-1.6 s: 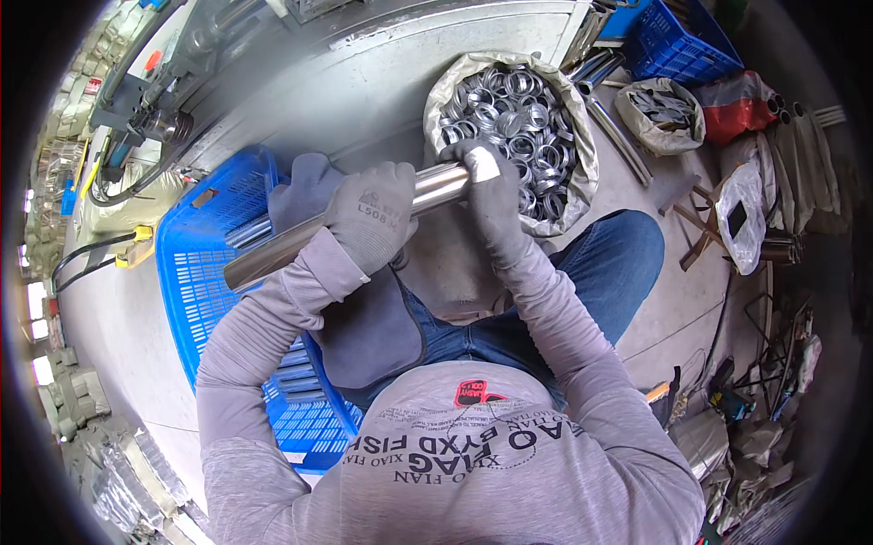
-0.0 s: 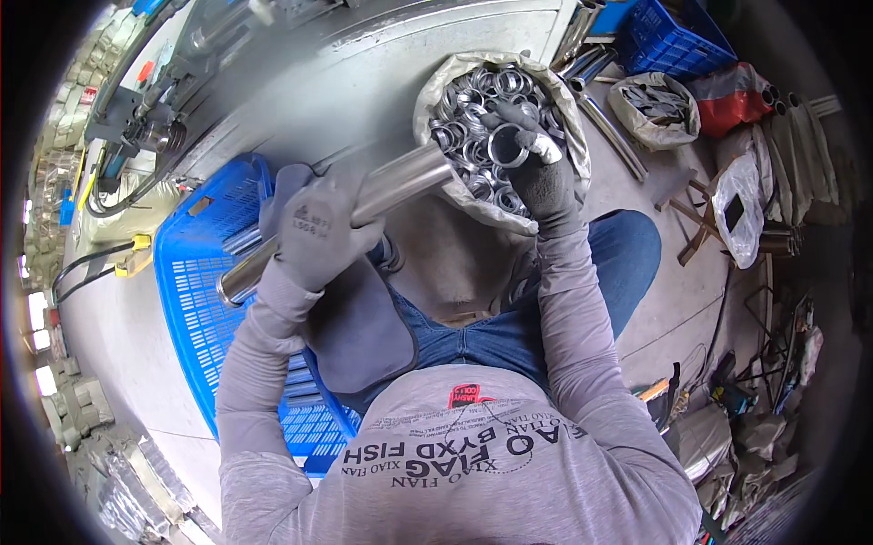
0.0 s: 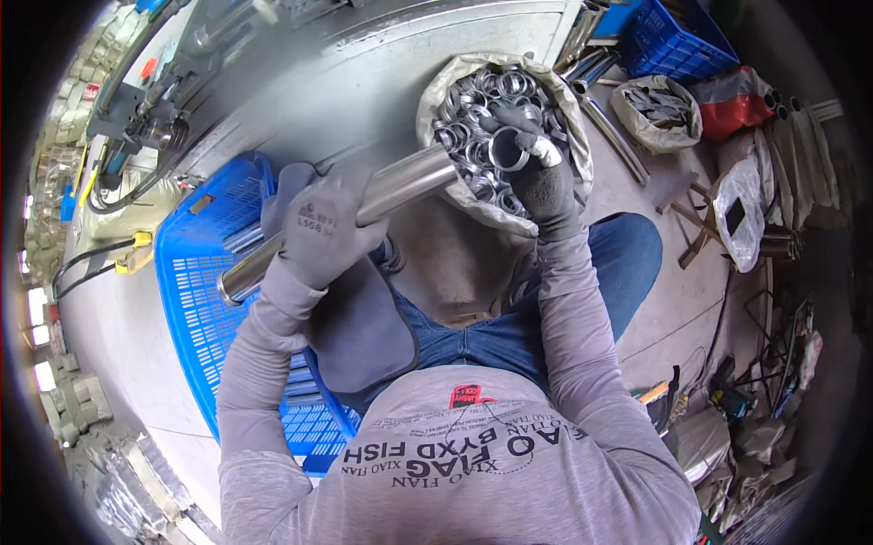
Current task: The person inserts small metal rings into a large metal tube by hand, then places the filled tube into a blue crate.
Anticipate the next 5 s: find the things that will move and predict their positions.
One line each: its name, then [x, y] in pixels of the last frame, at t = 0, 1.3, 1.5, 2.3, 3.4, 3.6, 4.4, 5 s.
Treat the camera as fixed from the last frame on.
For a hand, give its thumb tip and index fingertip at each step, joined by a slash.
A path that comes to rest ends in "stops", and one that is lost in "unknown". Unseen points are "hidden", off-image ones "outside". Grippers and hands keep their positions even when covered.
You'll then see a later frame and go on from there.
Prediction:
shiny steel tube: [337, 218] [349, 219] [350, 220] [318, 85] hidden hidden hidden hidden
shiny steel tube: hidden hidden hidden hidden hidden hidden [317, 328] [302, 234]
small metal ring: [228, 289] [230, 275] [231, 275] [188, 163] hidden hidden hidden hidden
small metal ring: [510, 149] [475, 174] [470, 178] [471, 40] hidden hidden hidden hidden
small metal ring: hidden hidden hidden hidden [529, 141] [553, 129] [532, 160] [471, 171]
left hand: [376, 217]/[369, 169] [402, 222]/[390, 183] [401, 223]/[390, 185] [320, 104]/[320, 51] [254, 198]/[242, 179] [299, 338]/[295, 329] [326, 328]/[317, 317] [332, 235]/[321, 198]
right hand: [517, 141]/[502, 115] [462, 158]/[449, 152] [470, 150]/[448, 152] [503, 168]/[506, 142] [545, 117]/[527, 112] [570, 112]/[553, 108] [506, 151]/[492, 135] [481, 132]/[450, 150]

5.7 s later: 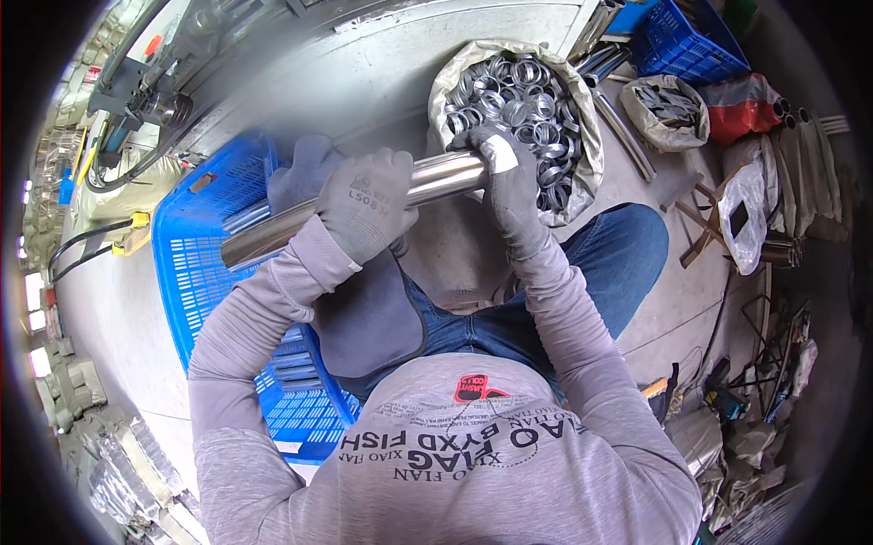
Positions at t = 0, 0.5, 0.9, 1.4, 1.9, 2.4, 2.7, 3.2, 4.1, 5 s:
shiny steel tube: [355, 204] [385, 113] [256, 72] [354, 181] [357, 188] [366, 187] [368, 189] [362, 198] [300, 23] hidden
small metal ring: [484, 166] [541, 144] [329, 178] [240, 277] [235, 270] [241, 266] [242, 262] [238, 260] hidden hidden
small metal ring: hidden hidden hidden [520, 184] [497, 142] [494, 138] [496, 142] [493, 155] outside hidden
left hand: [403, 201]/[395, 176] [380, 175]/[368, 146] [283, 65]/[275, 19] [382, 189]/[373, 144] [384, 196]/[379, 158] [396, 198]/[387, 161] [401, 198]/[390, 166] [397, 202]/[389, 171] [319, 38]/outside [307, 33]/outside
right hand: [485, 139]/[461, 138] [543, 112]/[521, 112] [531, 156]/[532, 137] [525, 191]/[523, 181] [496, 157]/[493, 109] [494, 116]/[471, 114] [502, 115]/[470, 118] [500, 126]/[472, 126] [522, 157]/[526, 150] [532, 116]/[520, 104]

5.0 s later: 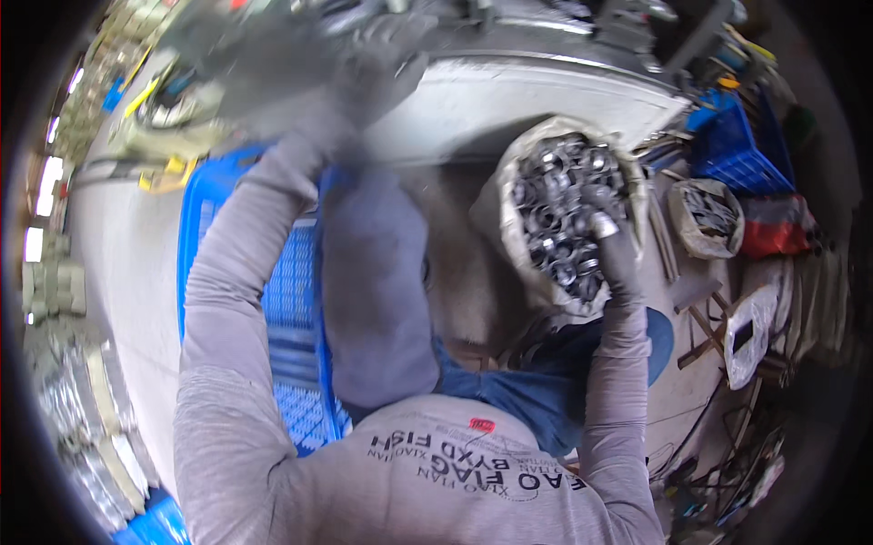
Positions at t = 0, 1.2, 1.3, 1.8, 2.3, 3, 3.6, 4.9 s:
shiny steel tube: hidden [288, 290] [250, 262] [408, 253] [425, 254] [410, 252] [451, 162] [419, 245]
small metal ring: [585, 219] [567, 237] [567, 242] [543, 245] [545, 255] [531, 252] [582, 242] [280, 290]
left hand: [411, 57]/[418, 19] [290, 275]/[281, 257] [252, 241]/[235, 219] [451, 262]/[449, 237] [454, 266]/[461, 236] [456, 270]/[465, 240] [473, 267]/[473, 235] [438, 258]/[446, 213]
right hand: [595, 213]/[587, 195] [545, 247]/[560, 212] [558, 239]/[562, 213] [551, 215]/[524, 215] [553, 233]/[533, 223] [535, 227]/[521, 222] [579, 223]/[589, 211] [586, 255]/[590, 223]

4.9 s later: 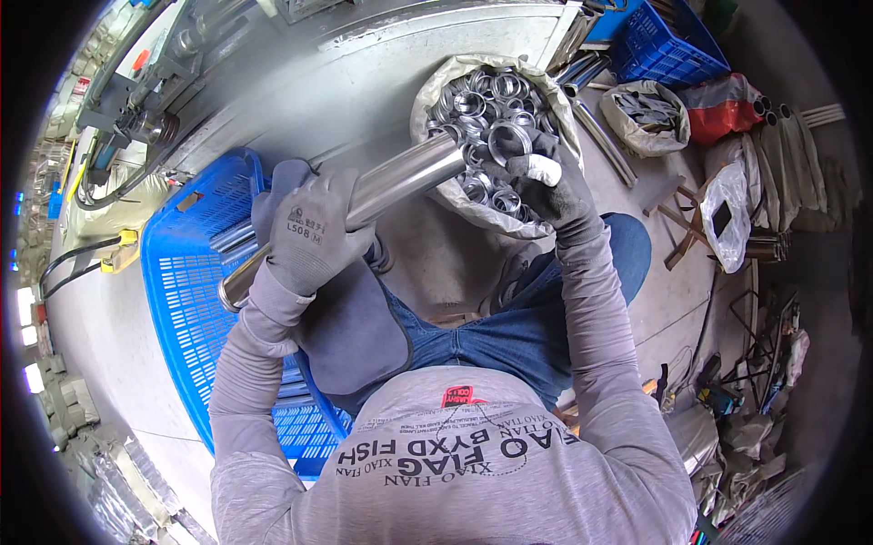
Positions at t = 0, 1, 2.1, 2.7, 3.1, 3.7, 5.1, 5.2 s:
shiny steel tube: [341, 211] [354, 218] outside outside hidden hidden hidden hidden
shiny steel tube: hidden hidden hidden hidden hidden [265, 246] [342, 219] [342, 219]
small metal ring: [510, 143] [482, 170] outside outside hidden hidden hidden hidden
small metal ring: hidden hidden hidden [517, 140] [534, 143] [520, 163] [464, 174] [465, 175]
left hand: [364, 218]/[357, 173] [380, 228]/[372, 193] [300, 9]/outside outside [226, 188]/[215, 172] [282, 233]/[279, 226] [376, 221]/[364, 198] [376, 221]/[365, 198]
right hand: [511, 168]/[506, 138] [465, 153]/[460, 144] [505, 118]/[510, 118] [533, 128]/[513, 119] [517, 159]/[514, 129] [509, 177]/[507, 157] [448, 161]/[437, 150] [447, 165]/[438, 150]

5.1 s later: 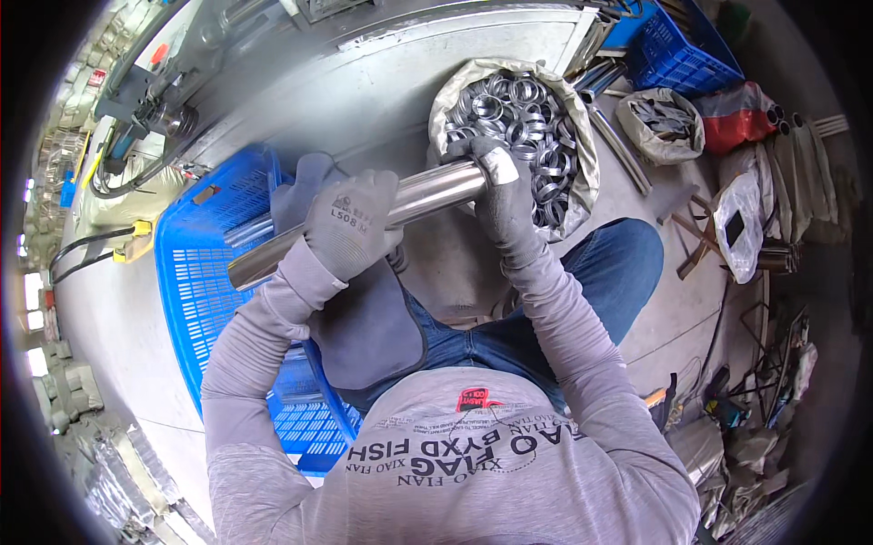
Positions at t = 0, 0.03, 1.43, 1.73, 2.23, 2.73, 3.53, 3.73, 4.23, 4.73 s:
shiny steel tube: [357, 218] [357, 218] [342, 198] [350, 212] [354, 217] [358, 215] [361, 218] [357, 217] [346, 207] [352, 181]
small metal ring: [482, 176] [482, 177] [243, 283] [245, 292] [242, 290] [245, 285] [245, 282] [243, 284] [241, 275] [239, 265]
small metal ring: hidden hidden hidden [540, 135] [502, 145] [483, 163] [486, 169] [479, 173] [478, 148] [492, 115]
left hand: [393, 219]/[382, 196] [394, 219]/[383, 196] [367, 203]/[361, 168] [371, 219]/[362, 190] [378, 221]/[373, 190] [385, 216]/[379, 185] [387, 226]/[381, 192] [386, 227]/[381, 196] [362, 233]/[363, 182] [361, 208]/[363, 144]
right hand: [467, 163]/[456, 151] [465, 166]/[457, 151] [534, 160]/[547, 142] [536, 143]/[539, 125] [521, 134]/[500, 113] [487, 133]/[459, 138] [486, 138]/[457, 148] [479, 140]/[453, 149] [519, 120]/[514, 126] [539, 133]/[532, 124]

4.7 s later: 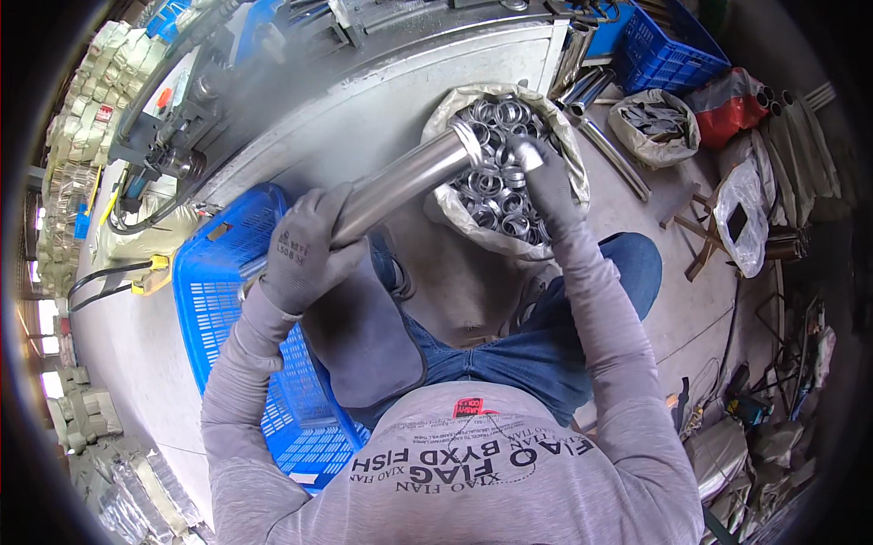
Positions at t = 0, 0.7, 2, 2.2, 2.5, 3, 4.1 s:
shiny steel tube: [357, 213] [387, 227] [390, 216] [361, 198] [307, 55] [318, 1] hidden
small metal ring: [250, 293] [273, 288] [271, 288] [249, 274] hidden hidden hidden
small metal ring: [468, 143] [507, 172] [502, 163] [472, 131] outside outside hidden
small metal ring: hidden hidden hidden hidden hidden [516, 146] [544, 167]
left hand: [356, 240]/[352, 181] [398, 251]/[391, 193] [394, 245]/[387, 187] [371, 219]/[364, 163] [321, 71]/[317, 26] [309, 14]/outside [317, 300]/[314, 293]
right hand: [523, 153]/[517, 145] [507, 150]/[487, 148] [521, 125]/[500, 135] [534, 175]/[539, 171] [524, 172]/[526, 168] [524, 135]/[514, 122] [535, 190]/[532, 155]

